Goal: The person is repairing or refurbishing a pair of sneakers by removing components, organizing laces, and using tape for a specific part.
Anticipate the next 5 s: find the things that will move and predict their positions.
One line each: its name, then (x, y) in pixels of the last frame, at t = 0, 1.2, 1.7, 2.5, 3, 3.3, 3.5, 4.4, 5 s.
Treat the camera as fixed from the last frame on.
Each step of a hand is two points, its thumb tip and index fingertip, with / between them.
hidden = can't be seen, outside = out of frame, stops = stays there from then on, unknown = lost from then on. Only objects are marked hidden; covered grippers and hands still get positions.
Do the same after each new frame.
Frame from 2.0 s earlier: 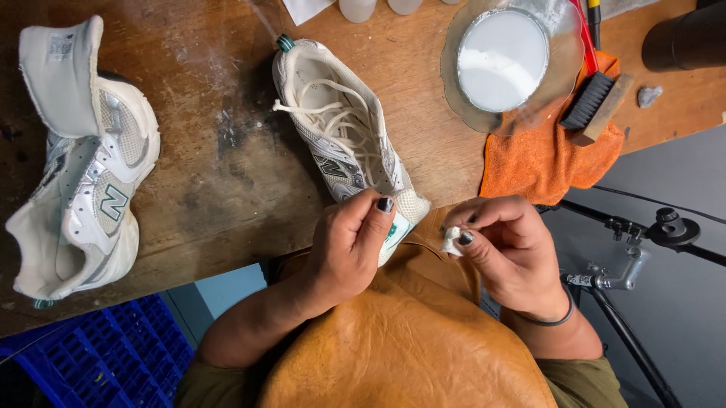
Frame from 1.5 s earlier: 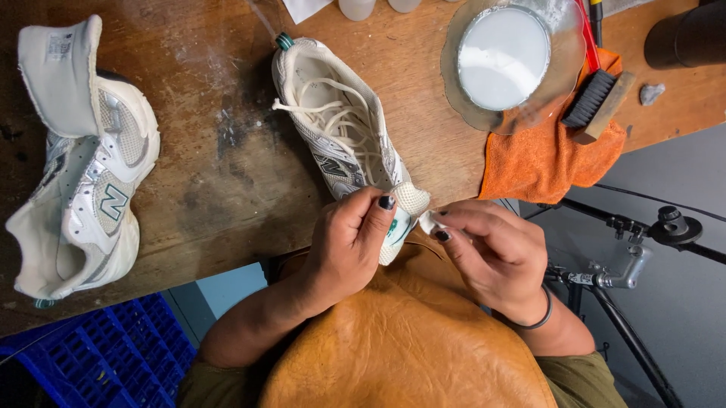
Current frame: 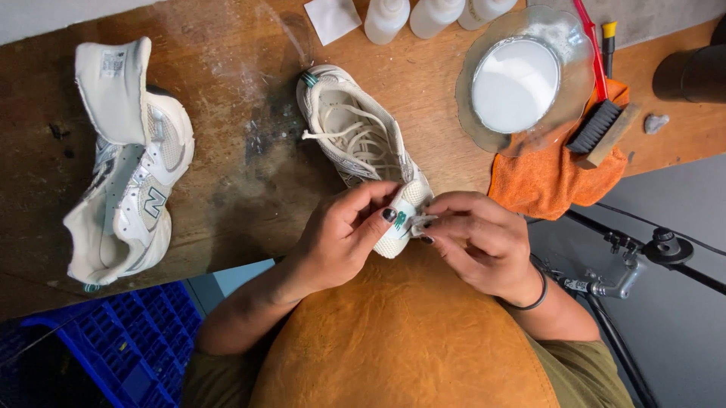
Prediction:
white sneaker with green accents: (363, 147) (362, 148) (365, 142) (364, 145) (363, 146) (361, 146) (354, 149) (328, 157) (330, 154)
small crumpled white wipe: (421, 224) (432, 224) (442, 221) (426, 203) (450, 196) (455, 162) (452, 161) (406, 229) (399, 230)
left hand: (390, 210)/(405, 187) (400, 218)/(417, 188) (410, 233)/(419, 185) (412, 231)/(411, 209) (396, 207)/(406, 189) (400, 209)/(396, 194) (389, 192)/(387, 208) (368, 218)/(379, 203) (372, 221)/(381, 203)
right hand: (429, 235)/(428, 229) (434, 228)/(438, 221) (445, 231)/(454, 223) (437, 200)/(428, 206) (443, 199)/(458, 185) (455, 163)/(469, 152) (450, 162)/(470, 150) (403, 235)/(404, 220) (399, 232)/(397, 231)

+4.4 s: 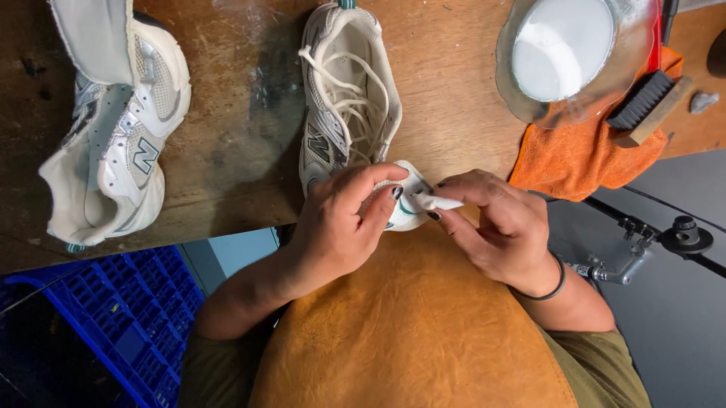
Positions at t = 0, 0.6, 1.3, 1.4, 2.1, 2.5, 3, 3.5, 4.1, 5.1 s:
white sneaker with green accents: (349, 113) (352, 109) (355, 107) (356, 106) (356, 107) (357, 104) (357, 103) (353, 107) (351, 107) (362, 96)
small crumpled white wipe: (433, 202) (425, 202) (422, 205) (423, 205) (422, 207) (421, 206) (429, 208) (438, 211) (445, 210) (435, 130)
left hand: (390, 187)/(405, 171) (396, 191)/(407, 170) (396, 194)/(407, 175) (395, 195)/(409, 175) (397, 194)/(409, 178) (399, 193)/(412, 177) (396, 192)/(408, 178) (389, 194)/(406, 176) (383, 196)/(396, 168) (369, 124)/(373, 104)
right hand: (429, 208)/(432, 192) (426, 204)/(423, 204) (415, 201)/(418, 201) (413, 202)/(418, 200) (416, 202)/(421, 204) (418, 203)/(421, 204) (416, 206)/(420, 209) (430, 207)/(429, 210) (434, 210)/(439, 209) (428, 127)/(433, 124)

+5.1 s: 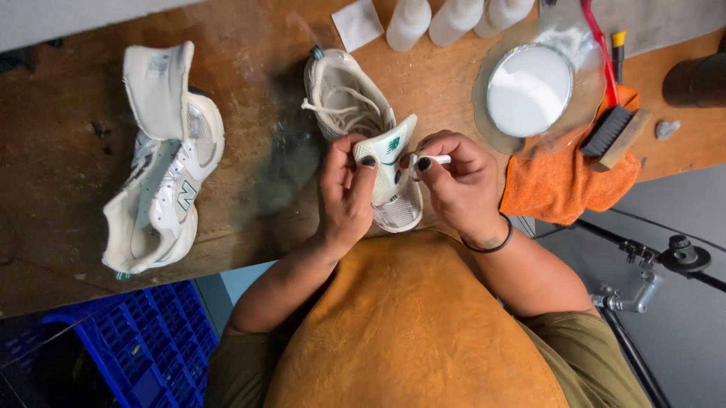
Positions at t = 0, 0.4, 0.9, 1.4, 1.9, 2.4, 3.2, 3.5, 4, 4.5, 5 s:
small crumpled white wipe: (424, 162) (427, 159) (415, 192) (417, 196) (419, 188) (421, 191) (419, 202) (420, 204) (437, 180) (428, 184) (431, 210)
left hand: (369, 160)/(372, 144) (372, 160)/(385, 161) (380, 180)/(391, 178) (381, 185)/(393, 189) (372, 183)/(386, 186) (371, 186)/(384, 179) (376, 191)/(386, 186) (378, 191)/(389, 187) (367, 185)/(375, 177) (379, 186)/(388, 183) (393, 197)/(402, 192)
right hand: (418, 160)/(422, 158) (417, 160)/(420, 155) (393, 185)/(397, 185) (399, 185)/(397, 187) (404, 181)/(405, 185) (404, 191)/(407, 188) (401, 196)/(406, 195) (400, 198)/(405, 197) (434, 178)/(434, 174) (419, 190)/(426, 180) (409, 202)/(411, 200)

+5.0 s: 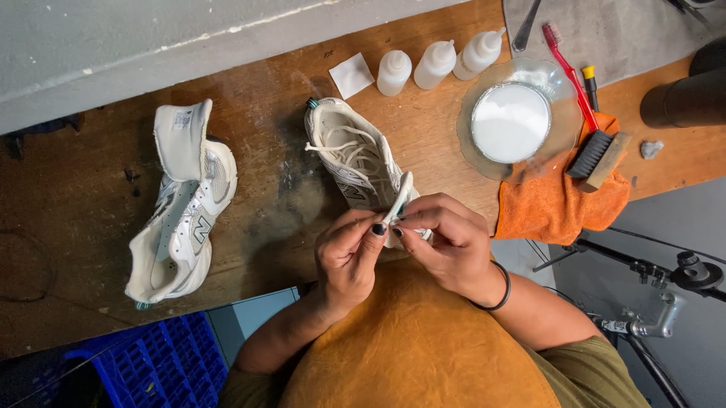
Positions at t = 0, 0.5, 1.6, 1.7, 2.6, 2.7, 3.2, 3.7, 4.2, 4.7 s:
small crumpled white wipe: (417, 232) (417, 234) (409, 221) (406, 225) (415, 221) (406, 227) (431, 203) (415, 204) (426, 176) (396, 209)
left hand: (382, 222)/(390, 217) (380, 223)/(389, 220) (365, 215)/(372, 213) (366, 218)/(375, 219) (364, 221)/(377, 228) (372, 221)/(383, 227) (348, 204)/(359, 201) (364, 209)/(370, 193) (357, 193)/(361, 173) (352, 204)/(357, 185)
right hand: (398, 226)/(399, 224) (398, 226)/(397, 227) (404, 226)/(405, 215) (400, 227)/(401, 219) (415, 220)/(414, 220) (405, 225)/(405, 224) (435, 205)/(437, 202) (410, 210)/(419, 200) (425, 178)/(441, 164) (394, 209)/(402, 204)

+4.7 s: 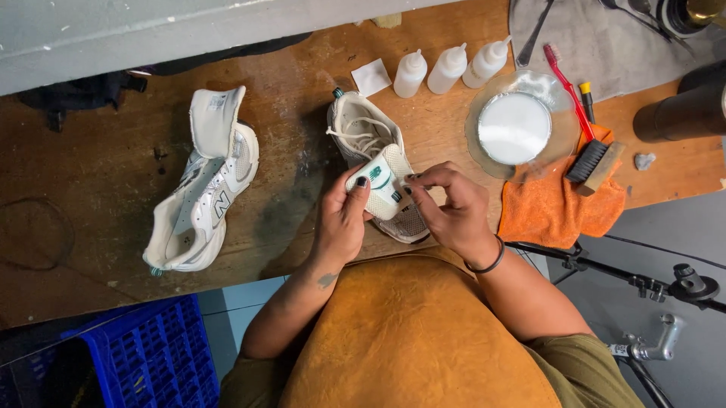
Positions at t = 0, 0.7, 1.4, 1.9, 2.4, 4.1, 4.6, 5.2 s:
white sneaker with green accents: (374, 165) (373, 173) (373, 173) (373, 173) (373, 173) (365, 187) (363, 182) (352, 189)
small crumpled white wipe: (408, 185) (450, 181) (589, 181) (669, 169) (653, 191) stops
bunch of white shoelaces: (363, 134) (363, 134) (363, 134) (363, 134) (363, 134) (363, 134) (363, 134) (369, 186)
left hand: (367, 182)/(371, 169) (356, 179)/(356, 159) (348, 193)/(343, 173) (313, 197)/(313, 182) (295, 208)/(307, 204) (363, 245)/(345, 249) (377, 243)/(358, 250) (368, 246)/(360, 238)
right hand: (406, 185)/(414, 178) (461, 178)/(455, 168) (585, 185)/(603, 181) (676, 178)/(687, 165) (672, 187)/(646, 207) (375, 239)/(374, 214) (371, 218)/(376, 172) (386, 186)/(380, 181)

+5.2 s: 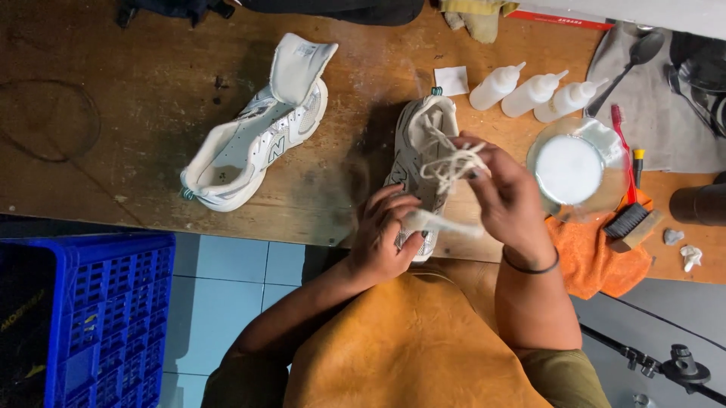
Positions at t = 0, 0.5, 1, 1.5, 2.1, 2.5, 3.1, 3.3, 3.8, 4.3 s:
white sneaker with green accents: (420, 170) (424, 179) (424, 179) (424, 179) (424, 179) (421, 186) (408, 194) (350, 235) (307, 188) (309, 171)
white sneaker with green accents: (258, 138) (258, 138) (258, 138) (258, 138) (258, 138) (261, 140) (264, 185) (314, 124) (371, 176) (371, 176)
bunch of white shoelaces: (454, 165) (581, 224) outside (549, 228) (471, 203) (489, 194) stops
left hand: (419, 230)/(419, 218) (494, 231)/(503, 182) (462, 173)/(473, 158) (528, 196)/(583, 157) (327, 154)/(343, 150) (268, 166)/(253, 160) (216, 193)/(227, 193) (281, 158)/(280, 163) (280, 182)/(273, 131) (286, 162)/(281, 136)
right hand: (469, 171)/(464, 165) (581, 209)/(567, 204) outside (543, 209)/(543, 200) (488, 202)/(493, 181) (446, 175)/(461, 138) (460, 205)/(455, 173) (426, 225)/(404, 209) (413, 124)/(402, 94) (447, 89)/(441, 90)

